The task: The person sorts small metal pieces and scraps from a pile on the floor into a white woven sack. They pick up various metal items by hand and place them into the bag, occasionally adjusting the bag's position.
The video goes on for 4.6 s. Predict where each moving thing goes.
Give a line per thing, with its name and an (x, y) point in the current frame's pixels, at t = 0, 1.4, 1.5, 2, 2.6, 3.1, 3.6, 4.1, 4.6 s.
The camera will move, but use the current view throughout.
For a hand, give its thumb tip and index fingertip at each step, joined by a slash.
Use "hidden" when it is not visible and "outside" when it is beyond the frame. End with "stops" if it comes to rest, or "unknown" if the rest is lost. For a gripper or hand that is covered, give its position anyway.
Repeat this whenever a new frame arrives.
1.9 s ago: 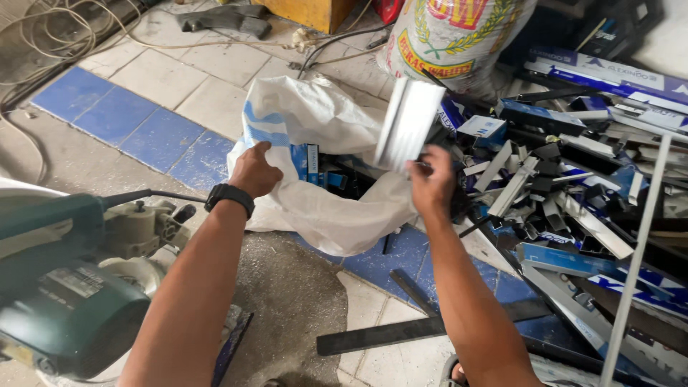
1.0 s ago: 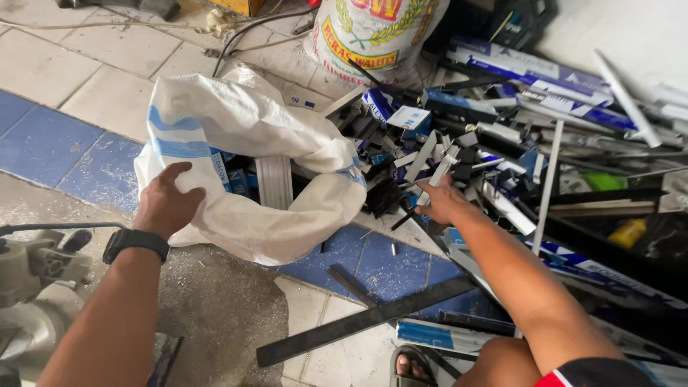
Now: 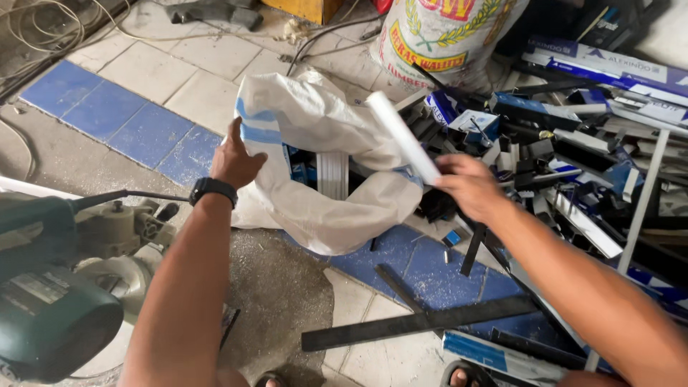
white woven sack with blue stripes: (323, 163) (317, 171) (319, 170) (320, 168) (321, 167) (324, 170) (319, 168) (280, 191) (349, 174)
white aluminium bar: (403, 138) (318, 191) stops
crumpled clear plastic scrap: hidden (515, 157) (529, 152) (490, 185) (491, 153) (488, 160) (417, 125) (116, 88) hidden
left hand: (267, 158)/(242, 119) (255, 161)/(235, 129) (257, 161)/(237, 129) (253, 159)/(235, 127) (252, 156)/(232, 127) (255, 158)/(239, 130) (252, 160)/(239, 130) (264, 159)/(249, 137) (285, 156)/(287, 145)
right hand: (433, 185)/(443, 158) (518, 167)/(524, 162) (530, 156)/(541, 141) (516, 172)/(504, 169) (493, 154)/(499, 147) (493, 158)/(484, 146) (416, 127)/(413, 124) (128, 92)/(113, 81) (313, 125)/(300, 113)

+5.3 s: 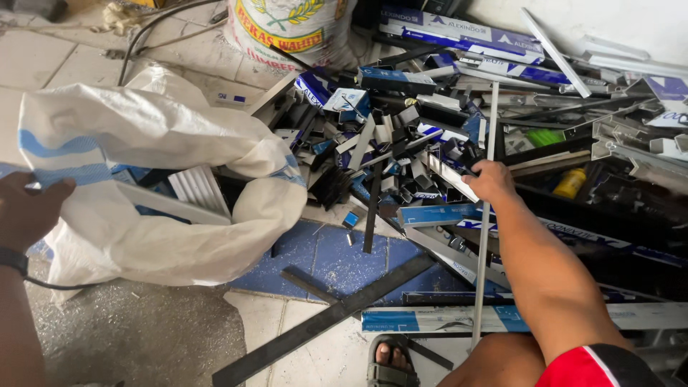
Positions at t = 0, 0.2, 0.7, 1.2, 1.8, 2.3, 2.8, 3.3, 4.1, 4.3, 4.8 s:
white woven sack with blue stripes: (161, 185) (160, 184) (170, 183) (190, 174) (188, 177) (172, 185) (161, 187) (168, 182) (186, 181) (177, 180) (168, 183)
white aluminium channel: (451, 177) (453, 179) (471, 139) (342, 134) (159, 175) stops
wide black profile with blue Alexindo film: hidden hidden hidden hidden hidden (452, 162) (452, 162) (455, 147) (189, 200) stops
left hand: (72, 181)/(47, 181) (71, 184)/(49, 181) (80, 181)/(60, 188) (79, 182)/(71, 171) (85, 192)/(73, 176) (86, 190)/(74, 182) (81, 184)/(81, 181) (70, 191)/(62, 186) (83, 192)/(70, 176) (67, 195)/(63, 184) (64, 192)/(61, 186)
right hand: (463, 179)/(472, 169) (464, 190)/(476, 177) (492, 129)/(494, 126) (383, 111)/(375, 107) (308, 141)/(309, 138) (445, 176)/(459, 172) (446, 186)/(458, 188) (482, 134)/(471, 145) (214, 163)/(217, 147) (280, 147)/(280, 151) (422, 174)/(434, 161)

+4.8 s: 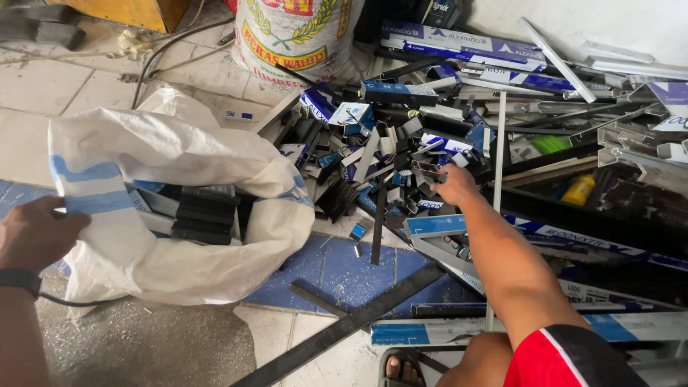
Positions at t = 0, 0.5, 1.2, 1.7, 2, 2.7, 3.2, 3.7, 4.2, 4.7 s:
white woven sack with blue stripes: (181, 202) (184, 205) (198, 193) (197, 198) (181, 200) (183, 202) (185, 201) (195, 199) stops
short light grey rectangular profile: (428, 174) (422, 173) (345, 158) (177, 227) (177, 227) (177, 227) (177, 227) (177, 227) (177, 227) hidden
bunch of short offcuts with blue and white film: hidden hidden hidden hidden hidden hidden (413, 194) (339, 173) (132, 210) (156, 239)
left hand: (83, 214)/(80, 208) (82, 219)/(81, 208) (95, 208)/(85, 190) (98, 211)/(86, 196) (85, 216)/(84, 205) (88, 211)/(81, 200) (92, 209)/(84, 194) (88, 206)/(78, 191) (101, 209)/(92, 193) (103, 209)/(95, 196)
right hand: (429, 186)/(440, 173) (414, 186)/(427, 165) (351, 149)/(351, 153) (262, 166)/(264, 160) (399, 174)/(408, 175) (396, 216)/(412, 194) (404, 188)/(411, 180) (361, 148)/(366, 151) (209, 204)/(188, 174) (305, 199)/(319, 200)

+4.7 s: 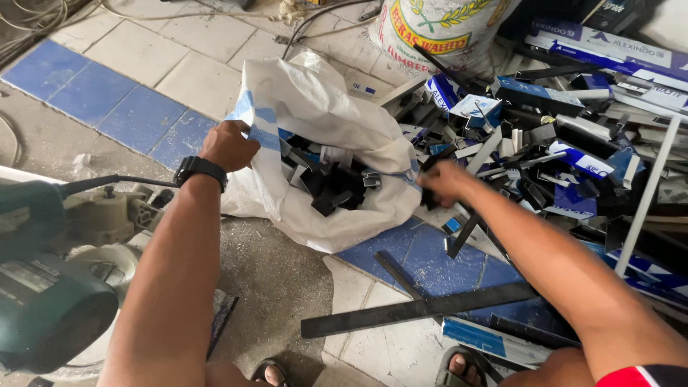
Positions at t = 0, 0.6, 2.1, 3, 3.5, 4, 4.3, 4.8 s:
white woven sack with blue stripes: (323, 156) (324, 139) stops
narrow black metal strip: (463, 234) (463, 234) (478, 219) (458, 100) (434, 120) (427, 66) (403, 78) (417, 111)
left hand: (256, 146)/(251, 134) (244, 115)/(235, 110) (248, 137)/(229, 119) (250, 132)/(236, 118) stops
right hand: (413, 182)/(424, 187) (398, 143)/(405, 148) (461, 243)/(461, 227) (439, 139)/(440, 127) (415, 126)/(418, 129) (431, 121)/(426, 111) (429, 125)/(424, 115) (414, 130)/(407, 131)

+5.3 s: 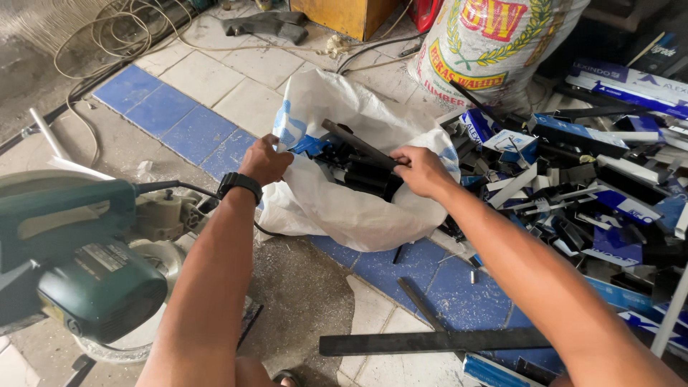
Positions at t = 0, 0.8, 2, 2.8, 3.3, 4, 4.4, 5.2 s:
small dark brown metal offcut: hidden hidden (468, 181) (346, 167) hidden hidden hidden hidden
handful of small black and blue offcuts: hidden hidden hidden hidden hidden (471, 234) (468, 228) (482, 144)
right hand: (398, 168)/(394, 154) (527, 220)/(530, 218) (482, 163)/(478, 169) (487, 234)/(520, 208) (498, 184)/(506, 185) (478, 176)/(482, 178) (472, 269)/(465, 235) (480, 159)/(481, 143)

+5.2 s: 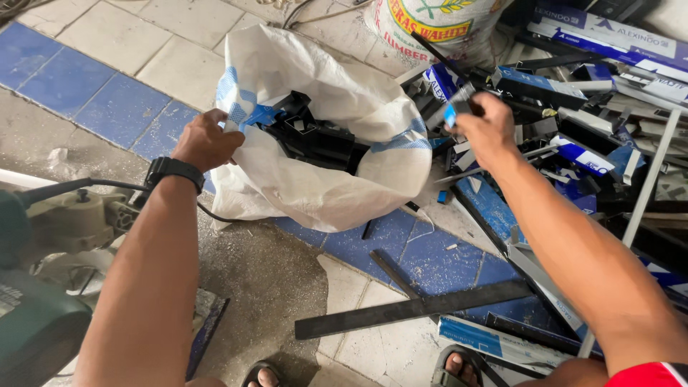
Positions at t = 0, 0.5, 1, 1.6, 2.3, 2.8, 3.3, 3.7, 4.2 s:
white woven sack with blue stripes: (320, 131) (318, 132) (317, 132) (295, 131) (304, 129) (307, 130) (307, 131) (309, 127) (304, 131)
handful of small black and blue offcuts: (456, 110) (350, 129) (338, 141) stops
bunch of small black metal scraps: hidden hidden hidden (390, 207) (390, 207) (390, 207) (428, 234) (446, 168) hidden
thin short black rod: (368, 229) (368, 229) (368, 229) (368, 229) (368, 229) (409, 239) (436, 245) (457, 250) (457, 250)
left hand: (238, 138)/(225, 119) (237, 138)/(223, 120) (222, 131)/(212, 115) (182, 115)/(175, 111) (206, 126)/(193, 122) (212, 124)/(202, 119) (216, 125)/(202, 125) stops
right hand: (450, 123)/(450, 105) (360, 135)/(354, 126) (373, 114)/(378, 106) (413, 197)/(419, 175) (385, 237)/(384, 206) (412, 230)/(408, 199) (431, 231)/(423, 221) (451, 176)/(452, 174) (431, 115)/(426, 109)

